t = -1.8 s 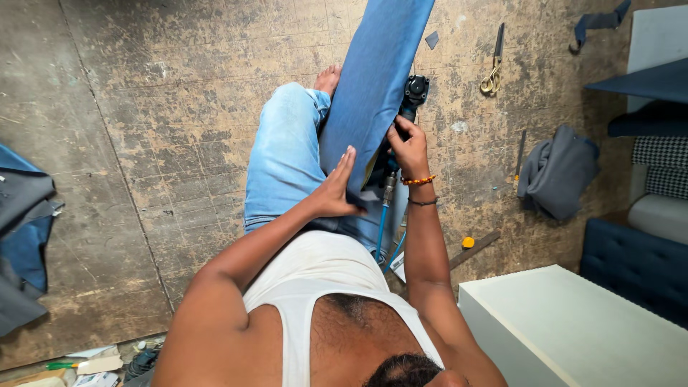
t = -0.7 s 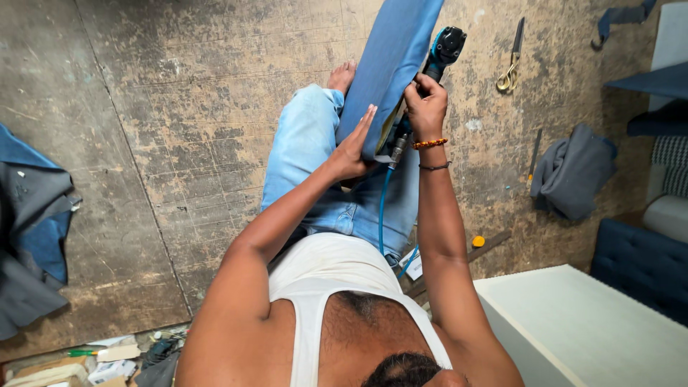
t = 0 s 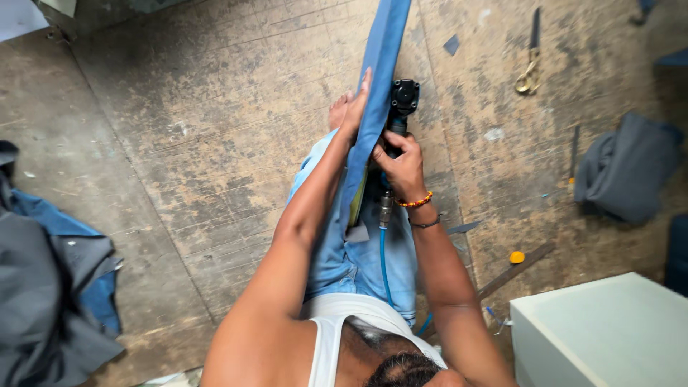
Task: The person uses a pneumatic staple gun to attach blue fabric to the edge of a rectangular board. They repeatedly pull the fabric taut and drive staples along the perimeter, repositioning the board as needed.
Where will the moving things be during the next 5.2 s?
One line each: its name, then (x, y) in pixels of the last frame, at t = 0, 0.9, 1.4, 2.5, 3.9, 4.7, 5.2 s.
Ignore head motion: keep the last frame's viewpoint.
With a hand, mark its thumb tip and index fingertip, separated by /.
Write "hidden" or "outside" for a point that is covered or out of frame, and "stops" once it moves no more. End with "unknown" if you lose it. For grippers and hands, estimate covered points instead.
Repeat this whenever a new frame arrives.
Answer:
board covered in blue fabric: (376, 91) (389, 92) (375, 94) (376, 98) (367, 125) stops
blue pneumatic staple gun with hose: (400, 116) (417, 83) (407, 75) (405, 77) (388, 98) (407, 100) (411, 125)
left hand: (376, 82)/(372, 53) (392, 119)/(386, 78) (375, 49)/(382, 41) (388, 97)/(397, 56) (341, 105)/(345, 51) (352, 114)/(355, 52) (349, 111)/(360, 92)
right hand: (370, 149)/(378, 135) (405, 94)/(392, 125) (397, 84)/(378, 107) (387, 88)/(377, 92) (393, 113)/(403, 101) (402, 122)/(421, 99) (395, 133)/(386, 149)

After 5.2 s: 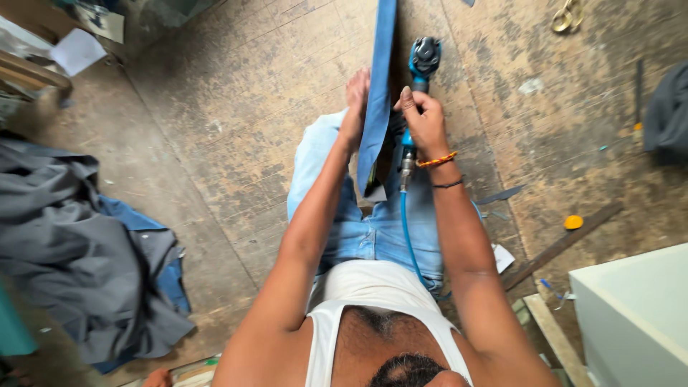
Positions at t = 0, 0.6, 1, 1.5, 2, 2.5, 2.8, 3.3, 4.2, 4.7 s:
board covered in blue fabric: (380, 86) (370, 73) (362, 79) (358, 79) (366, 79) (361, 91) (358, 97) (362, 114) (359, 94) (360, 124)
blue pneumatic staple gun with hose: (420, 77) (395, 64) (389, 67) (383, 66) (390, 72) (386, 64) (422, 86) (380, 94) (384, 117) (383, 102)
left hand: (356, 74)/(367, 55) (360, 65)/(361, 37) (353, 79)/(357, 50) (356, 38)/(355, 9) (365, 93)/(366, 55) (351, 96)/(344, 53) (337, 100)/(323, 54) (338, 107)/(324, 60) (335, 112)/(326, 58) (340, 106)/(324, 56)
right hand: (403, 88)/(397, 109) (381, 71)/(383, 111) (372, 80)/(364, 92) (366, 83)/(364, 108) (371, 95)/(365, 106) (371, 103)/(381, 90) (428, 103)/(444, 73) (389, 104)/(399, 95) (391, 120)/(390, 104) (390, 112)/(395, 97)

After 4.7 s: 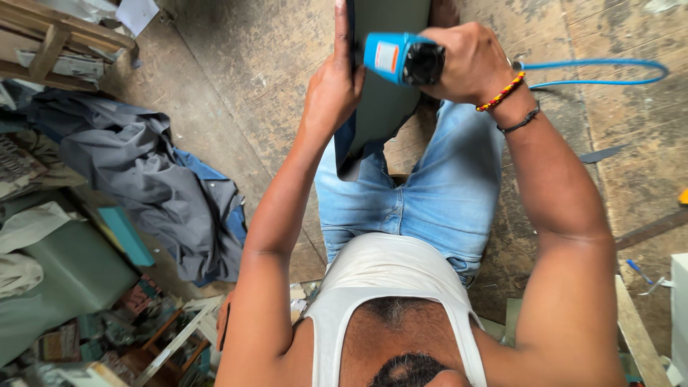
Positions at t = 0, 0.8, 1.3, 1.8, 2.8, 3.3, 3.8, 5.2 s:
board covered in blue fabric: (382, 86) (397, 49) (399, 52) (388, 66) (386, 75) (364, 82) (366, 78) (408, 65)
blue pneumatic staple gun with hose: (406, 59) (433, 45) (432, 47) (426, 55) (424, 67) (431, 72) (396, 116) (512, 84)
left hand: (361, 63)/(332, 3) (383, 89)/(392, 50) (387, 41)/(392, 0) (377, 103)/(376, 59) (388, 116)/(384, 76) (350, 110)/(339, 67) (346, 117)/(331, 71) (414, 145)/(386, 102)
right hand: (415, 71)/(421, 51) (433, 55)/(428, 87) (421, 66)/(412, 98) (408, 84)/(407, 108) (401, 97)/(396, 100) (449, 108)/(455, 81) (409, 125)/(401, 102) (482, 119)/(480, 109)

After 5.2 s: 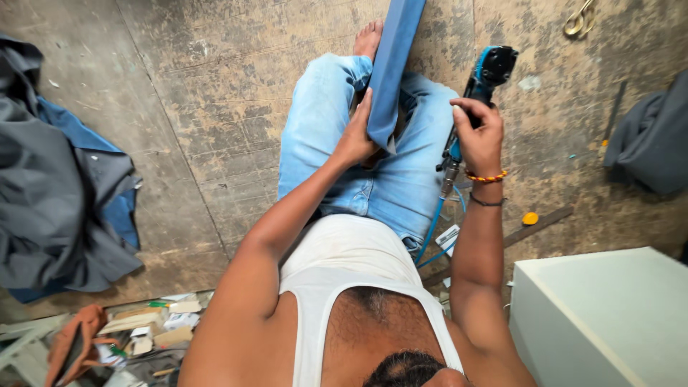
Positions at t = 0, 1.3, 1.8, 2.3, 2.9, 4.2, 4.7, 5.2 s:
board covered in blue fabric: (393, 59) outside outside outside outside outside outside outside
blue pneumatic staple gun with hose: (482, 88) (513, 111) (528, 131) (514, 103) (512, 68) hidden hidden outside
left hand: (382, 133)/(366, 87) outside unknown
right hand: (454, 112)/(454, 105) (484, 130)/(483, 117) (499, 145)/(500, 133) (484, 121)/(485, 110) (477, 89)/(478, 79) unknown

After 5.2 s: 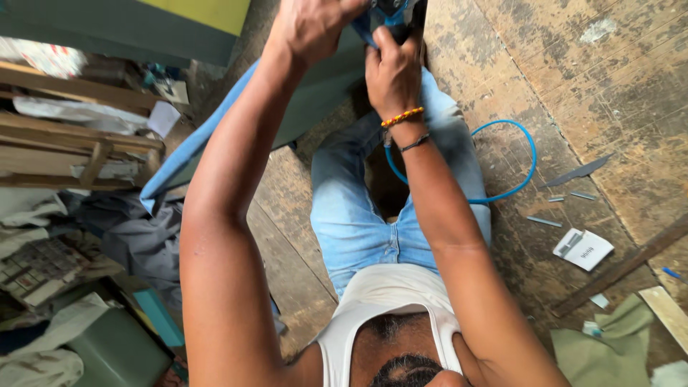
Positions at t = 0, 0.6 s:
right hand: (371, 45)/(376, 35) (354, 27)/(366, 8)

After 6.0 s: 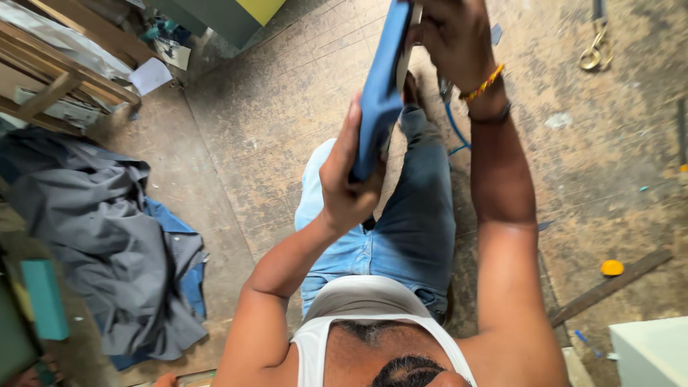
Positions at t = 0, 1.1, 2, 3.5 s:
board covered in blue fabric: (385, 86) (363, 88) (335, 91) (334, 112)
blue pneumatic staple gun with hose: (445, 59) (392, 92) (357, 107) (367, 148)
left hand: (372, 160)/(353, 103) (388, 193)/(348, 104) (313, 99)/(328, 63) (305, 155)/(284, 105)
right hand: (418, 22)/(414, 5) (380, 130)/(374, 145) (346, 149)/(346, 169) (373, 178)/(365, 158)

